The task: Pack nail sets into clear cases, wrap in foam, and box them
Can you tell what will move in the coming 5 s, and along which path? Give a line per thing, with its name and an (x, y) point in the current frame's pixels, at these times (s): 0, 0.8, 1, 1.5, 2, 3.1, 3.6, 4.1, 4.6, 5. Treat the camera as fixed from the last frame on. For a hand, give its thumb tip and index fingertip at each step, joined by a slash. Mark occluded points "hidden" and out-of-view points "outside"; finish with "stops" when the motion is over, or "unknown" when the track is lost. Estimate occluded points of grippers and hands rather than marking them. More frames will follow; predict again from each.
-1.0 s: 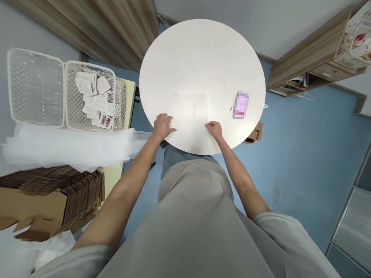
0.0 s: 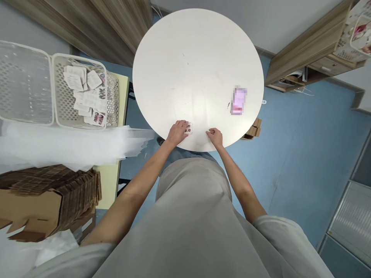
white foam sheet: (192, 117) (185, 118) (184, 117) (184, 117) (183, 117) (183, 117) (179, 117) (179, 113) (178, 111) (183, 127)
left hand: (187, 134)/(190, 124) (182, 134)/(182, 124) (177, 131)/(178, 128) (178, 132)/(179, 132) (178, 132)/(179, 124) (183, 139)/(189, 126) (183, 130)/(180, 126) (177, 123)/(175, 122) (181, 122)/(184, 115) (188, 142)/(186, 132)
right hand: (207, 132)/(209, 131) (184, 135)/(185, 137) (181, 137)/(182, 138) (191, 131)/(192, 131) (190, 130)/(191, 132) (196, 131)/(189, 123) (188, 124)/(189, 124) (187, 118)/(190, 117) (187, 125)/(182, 115) (190, 142)/(187, 132)

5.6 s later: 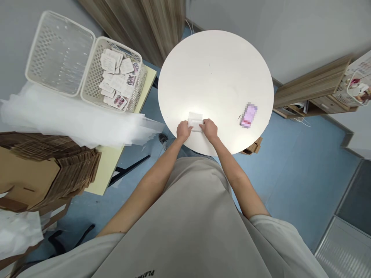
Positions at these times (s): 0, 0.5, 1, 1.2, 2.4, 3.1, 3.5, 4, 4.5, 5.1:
white foam sheet: (195, 122) (196, 124) (192, 130) (192, 130) (175, 119) stops
brown cardboard mailer box: (24, 180) (24, 180) (24, 180) (24, 180) (24, 180) (10, 174) outside (16, 171) outside (35, 144)
left hand: (193, 125)/(190, 124) (193, 130)/(199, 122) (187, 132)/(185, 129) (189, 132)/(187, 129) (139, 143)/(140, 145) (50, 180)/(53, 177) (42, 181)/(59, 177) (51, 180)/(65, 174) outside (44, 183)/(49, 181)
right hand: (201, 123)/(202, 122) (195, 134)/(196, 125) (196, 133)/(195, 134) (196, 134)/(196, 134) (163, 135)/(164, 136) (85, 167)/(91, 164) (54, 184)/(53, 177) (72, 179)/(78, 175) (67, 183)/(71, 180) (88, 160)/(105, 162)

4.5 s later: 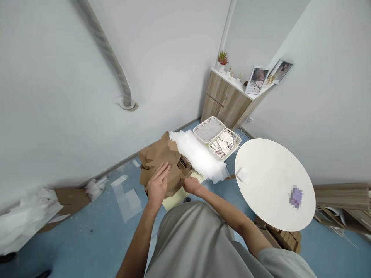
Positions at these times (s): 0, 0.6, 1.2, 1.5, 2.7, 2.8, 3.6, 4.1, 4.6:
brown cardboard mailer box: (164, 164) (240, 159) (270, 186) (267, 189) (267, 188) (268, 187) (268, 188) (270, 188) (271, 190)
left hand: (167, 173)/(172, 165) (228, 175)/(245, 174) (259, 196)/(267, 201) (252, 196)/(258, 196) (251, 189)/(253, 183) (252, 189)/(254, 183) (251, 187)/(250, 186) (255, 190)/(254, 188) (253, 189)/(252, 188)
right hand: (184, 184)/(183, 184) (258, 172)/(255, 177) (282, 204)/(278, 206) (276, 208)/(273, 211) (260, 203)/(271, 190) (261, 202)/(270, 190) (262, 202)/(269, 190) (261, 203)/(269, 190) (274, 202)/(276, 197)

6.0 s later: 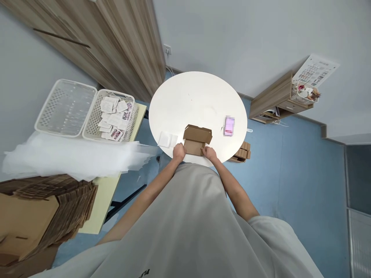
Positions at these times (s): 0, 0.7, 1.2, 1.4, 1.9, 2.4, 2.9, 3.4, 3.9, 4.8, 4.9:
white foam sheet: (167, 140) (167, 140) (167, 141) (169, 141) (176, 148) (189, 144) (190, 142) (191, 143) (191, 143) hidden hidden
brown cardboard mailer box: (196, 141) (191, 134) (192, 135) (192, 135) (192, 135) (192, 135) (192, 133) (192, 134) (192, 134) (195, 141) (195, 142)
left hand: (183, 149)/(183, 148) (180, 144)/(178, 144) (168, 143)/(160, 141) (168, 142)/(161, 141) (173, 149)/(164, 152) (187, 146)/(182, 146) (186, 143)/(184, 142) (182, 142)/(180, 138) (182, 130)/(178, 121) (184, 145)/(185, 138) (185, 149)/(184, 141)
right hand: (202, 148)/(204, 153) (198, 142)/(201, 148) (205, 148)/(207, 152) (205, 149)/(207, 153) (189, 151)/(188, 154) (193, 146)/(194, 149) (196, 145)/(195, 145) (200, 144)/(199, 145) (203, 135)/(204, 130) (206, 148)/(203, 140) (205, 151)/(204, 142)

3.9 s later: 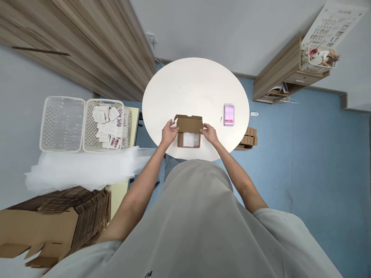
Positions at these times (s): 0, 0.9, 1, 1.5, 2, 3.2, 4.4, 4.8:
brown cardboard mailer box: (189, 130) (193, 137) (193, 138) (193, 140) (193, 142) (194, 141) (196, 139) (199, 160)
left hand: (178, 128)/(173, 118) (183, 143)/(183, 136) (184, 147)/(183, 138) (182, 151)/(184, 143) (183, 152)/(184, 146) (185, 141)/(184, 137) (188, 141)/(185, 137) unknown
right hand: (201, 130)/(202, 123) (206, 143)/(202, 135) (205, 146)/(203, 136) (204, 149)/(202, 145) (204, 150)/(203, 148) (205, 139)/(204, 135) (203, 137)/(204, 133) (208, 159)/(210, 157)

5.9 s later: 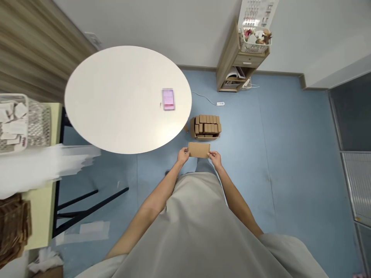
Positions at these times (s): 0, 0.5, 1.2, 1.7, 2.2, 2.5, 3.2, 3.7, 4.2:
brown cardboard mailer box: (199, 150) (215, 137) (213, 131) (207, 134) (203, 135) (201, 134) (201, 135) hidden hidden
left hand: (190, 152)/(189, 149) (208, 140)/(207, 138) (210, 134)/(213, 129) (203, 136)/(205, 133) (198, 137)/(200, 135) (197, 136)/(200, 133) (198, 137)/(201, 136) (195, 147)/(198, 147) (162, 147)/(164, 151)
right hand: (207, 152)/(210, 153) (223, 137)/(225, 139) (215, 134)/(212, 130) (213, 136)/(211, 135) (207, 135)/(206, 136) (205, 135)/(204, 135) (204, 136)/(203, 137) (203, 141)/(202, 143) (174, 141)/(175, 143)

